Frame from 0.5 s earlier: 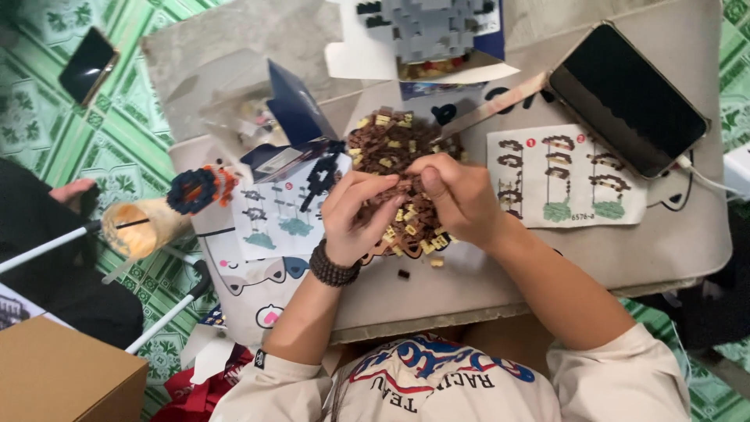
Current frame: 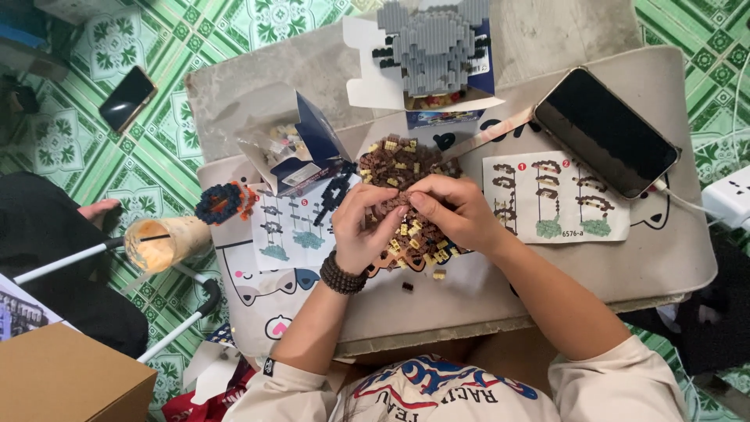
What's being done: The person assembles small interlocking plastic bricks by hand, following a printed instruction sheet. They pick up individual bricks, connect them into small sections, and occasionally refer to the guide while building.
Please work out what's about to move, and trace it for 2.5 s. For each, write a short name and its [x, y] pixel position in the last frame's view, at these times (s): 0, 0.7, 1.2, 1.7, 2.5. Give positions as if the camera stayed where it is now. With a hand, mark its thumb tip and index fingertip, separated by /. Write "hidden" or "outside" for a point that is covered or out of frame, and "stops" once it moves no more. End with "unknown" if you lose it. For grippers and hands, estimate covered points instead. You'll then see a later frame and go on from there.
left hand: [403, 201]/[396, 188] [396, 200]/[398, 211] [391, 204]/[396, 217] [369, 204]/[377, 224] [345, 196]/[355, 221]
right hand: [412, 187]/[399, 199] [411, 199]/[403, 205] [408, 203]/[401, 207] [412, 213]/[407, 202] [396, 206]/[403, 200]

